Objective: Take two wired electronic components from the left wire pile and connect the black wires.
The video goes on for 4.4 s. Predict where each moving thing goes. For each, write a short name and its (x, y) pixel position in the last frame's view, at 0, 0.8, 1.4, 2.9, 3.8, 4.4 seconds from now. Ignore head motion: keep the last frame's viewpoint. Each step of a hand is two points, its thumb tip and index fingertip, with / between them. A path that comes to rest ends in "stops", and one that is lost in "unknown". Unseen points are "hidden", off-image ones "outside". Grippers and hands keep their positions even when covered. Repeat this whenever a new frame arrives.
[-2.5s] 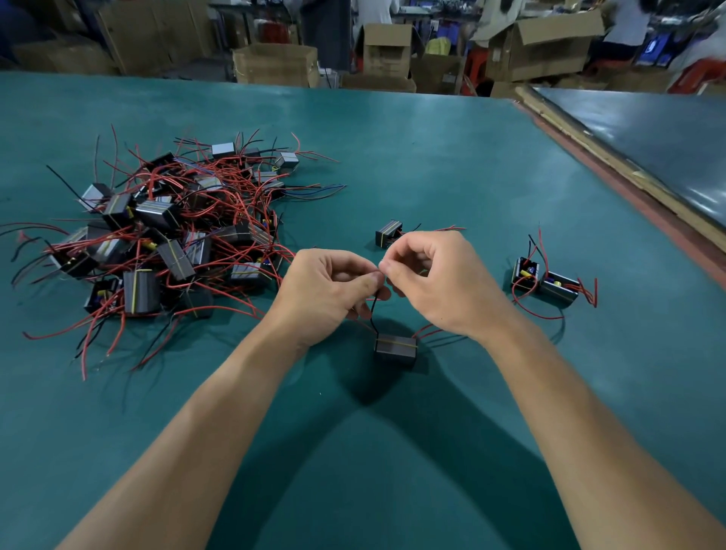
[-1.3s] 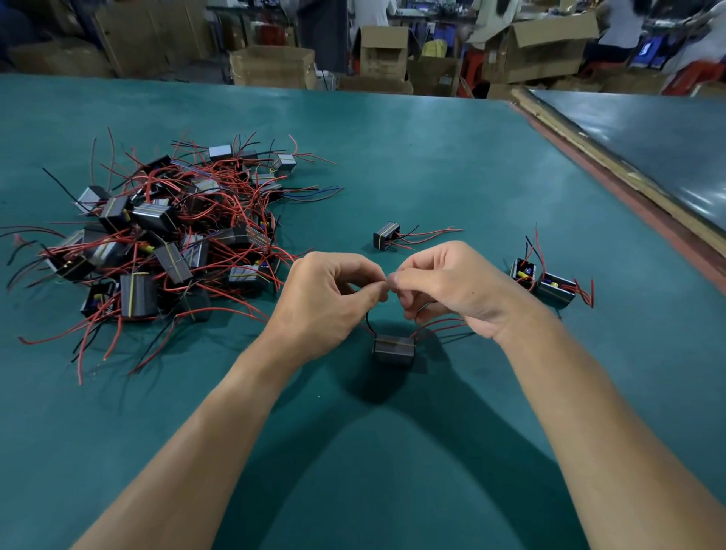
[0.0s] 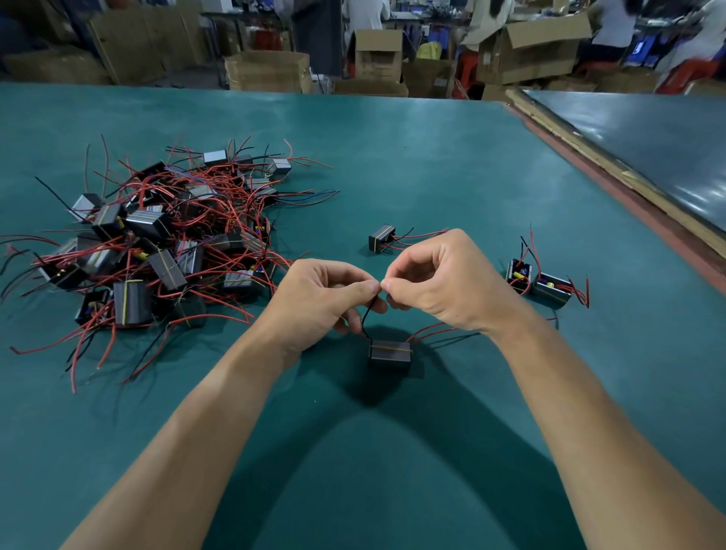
grey wired electronic component: (389, 354) (390, 354) (382, 351) (416, 353) (414, 359) (418, 362)
left hand: (374, 286)/(380, 297) (371, 281)/(378, 292) (373, 275)/(377, 286) (370, 302)/(366, 299) (354, 267)/(361, 282) (369, 289)/(381, 291)
right hand: (384, 281)/(389, 294) (385, 274)/(383, 291) (384, 280)/(385, 287) (380, 274)/(378, 286) (386, 279)/(382, 281) (382, 284)/(386, 286)

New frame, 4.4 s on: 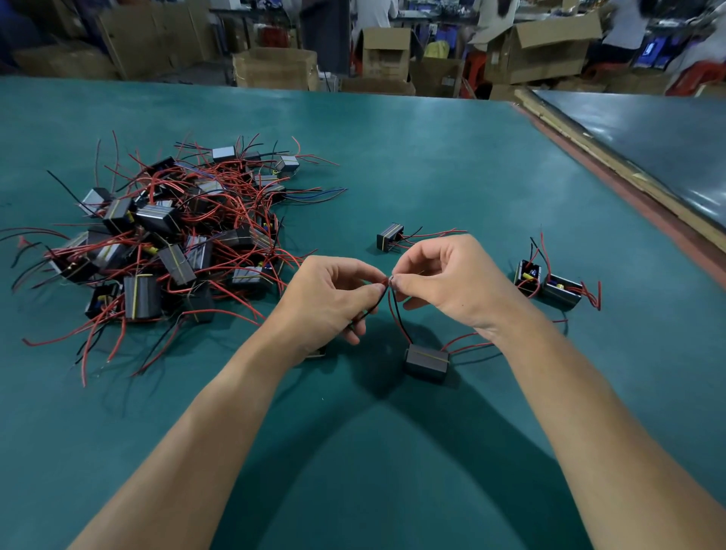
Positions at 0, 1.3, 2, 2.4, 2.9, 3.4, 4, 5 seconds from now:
left hand: (378, 287)/(391, 289) (380, 287)/(383, 296) (379, 285)/(382, 295) (384, 287)/(380, 286) (379, 295)/(388, 296) (392, 295)/(387, 302) (385, 297)/(391, 305) (389, 303)/(390, 308)
right hand: (392, 282)/(396, 284) (396, 281)/(393, 291) (392, 280)/(392, 293) (390, 281)/(390, 294) (391, 286)/(380, 284) (389, 286)/(398, 300) (389, 286)/(392, 289) (393, 298)/(392, 298)

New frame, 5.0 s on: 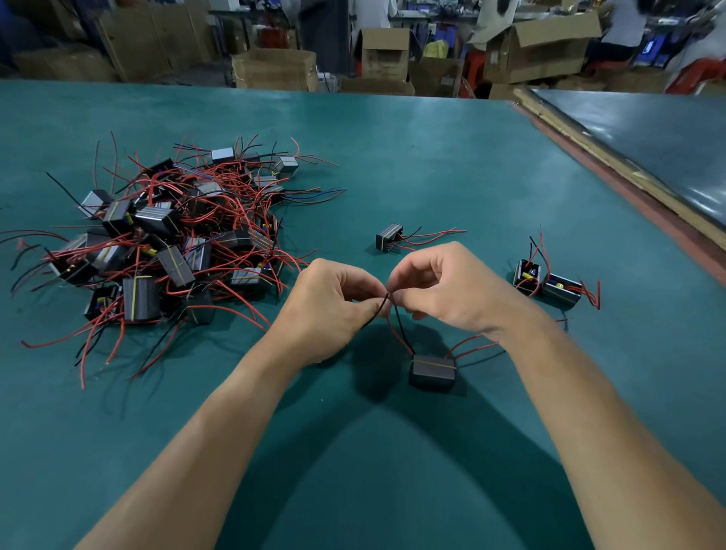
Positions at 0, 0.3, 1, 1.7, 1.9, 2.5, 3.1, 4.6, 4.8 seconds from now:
grey wired electronic component: (432, 372) (430, 372) (432, 371) (422, 365) (416, 368) (417, 392) (421, 389) (417, 373) (419, 373)
left hand: (387, 302)/(389, 308) (385, 295)/(390, 307) (384, 295)/(387, 307) (379, 289)/(381, 304) (379, 292)/(382, 302) (393, 312)/(393, 318) (393, 310)/(394, 314) (394, 293)/(393, 302) (394, 291)/(392, 304)
right hand: (392, 297)/(391, 298) (391, 287)/(395, 300) (390, 294)/(384, 295) (389, 289)/(393, 295) (392, 285)/(388, 288) (390, 303)/(395, 305) (395, 301)/(397, 306) (389, 285)/(398, 299) (386, 279)/(398, 296)

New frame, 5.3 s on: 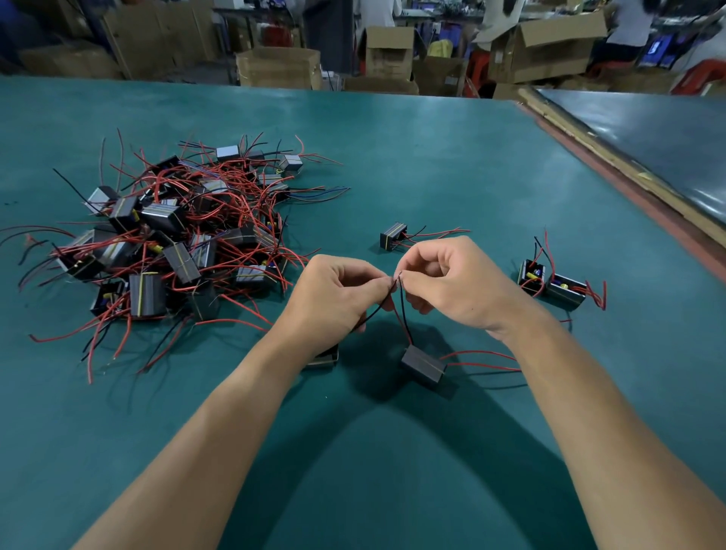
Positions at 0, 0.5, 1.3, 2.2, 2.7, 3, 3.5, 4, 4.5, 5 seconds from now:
grey wired electronic component: (422, 364) (404, 353) (430, 330) (508, 285) (556, 304) stops
grey wired electronic component: (323, 357) (318, 352) (320, 353) (465, 276) (524, 280) stops
grey wired electronic component: (181, 263) (181, 263) (181, 263) (181, 263) (181, 263) (181, 263) (181, 263) (280, 276) (380, 288) (374, 301)
left hand: (386, 278)/(394, 294) (376, 269)/(380, 279) (366, 256)/(370, 266) (378, 289)/(367, 262) (354, 288)/(356, 284) (326, 275)/(325, 276) (317, 263)/(287, 262) (395, 287)/(378, 292) (360, 269)/(366, 275) (359, 277)/(367, 292)
right hand: (400, 275)/(399, 287) (395, 300)/(381, 315) (393, 296)/(399, 309) (528, 242)/(527, 245) (407, 282)/(401, 255) (442, 264)/(449, 245) (430, 268)/(422, 262) (411, 258)/(402, 270) (405, 274)/(392, 282) (397, 314)/(377, 321)

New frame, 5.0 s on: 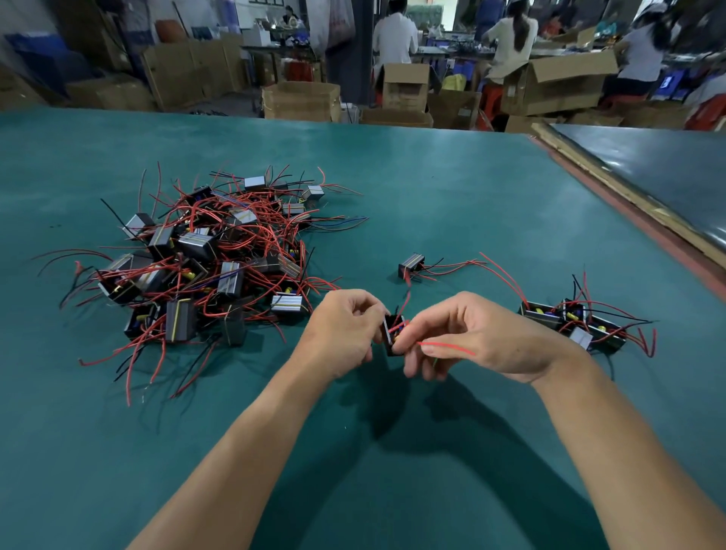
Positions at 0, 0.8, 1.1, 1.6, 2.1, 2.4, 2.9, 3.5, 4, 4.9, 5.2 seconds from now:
grey wired electronic component: (394, 333) (379, 349) (375, 347) (376, 347) (386, 352) (385, 385) (389, 380) (383, 372) stops
grey wired electronic component: (411, 266) (411, 266) (408, 267) (399, 306) (403, 312) (404, 312) (406, 328) (397, 326) (396, 326) (414, 331) (414, 331)
left hand: (379, 308)/(387, 323) (382, 319)/(384, 323) (382, 303)/(384, 317) (374, 313)/(384, 309) (386, 322)/(387, 310) (406, 325)/(395, 335) (417, 348)/(408, 325) (376, 301)/(387, 327) (379, 297)/(394, 332) (389, 306)/(390, 327) (397, 308)/(406, 319)
right hand: (417, 347)/(397, 354) (431, 275)/(434, 248) (443, 270)/(432, 275) (421, 303)/(411, 306) (426, 311)/(422, 312) (420, 322)/(417, 321) (410, 315)/(413, 319) (417, 340)/(418, 276) (408, 322)/(401, 324) (419, 345)/(413, 354) (423, 318)/(414, 318)

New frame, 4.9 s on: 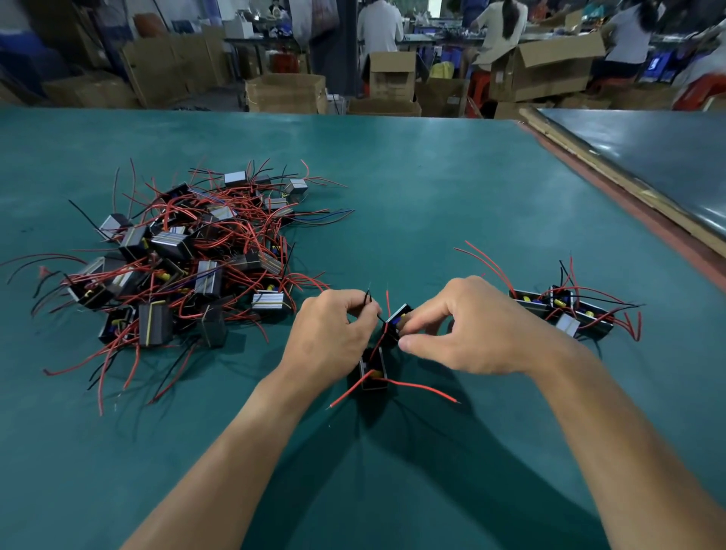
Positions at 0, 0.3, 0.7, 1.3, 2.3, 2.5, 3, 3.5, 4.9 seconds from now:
grey wired electronic component: (370, 370) (370, 370) (374, 378) (374, 383) (375, 385) (375, 385) (376, 384) (375, 385) (370, 378)
grey wired electronic component: (396, 324) (399, 325) (410, 339) (411, 341) (411, 343) (411, 343) (408, 341) (406, 341) (400, 337)
left hand: (373, 299)/(374, 322) (381, 302)/(390, 312) (394, 306)/(385, 332) (399, 313)/(397, 345) (391, 309)/(400, 328) (388, 313)/(399, 330) (386, 311)/(395, 328) (386, 311)/(395, 328) (391, 311)/(392, 334)
right hand: (401, 339)/(396, 348) (407, 311)/(398, 311) (392, 302)/(383, 299) (394, 300)/(389, 306) (395, 303)/(387, 299) (395, 303)/(392, 312) (398, 304)/(394, 305) (400, 304)/(396, 307) (395, 296)/(405, 321)

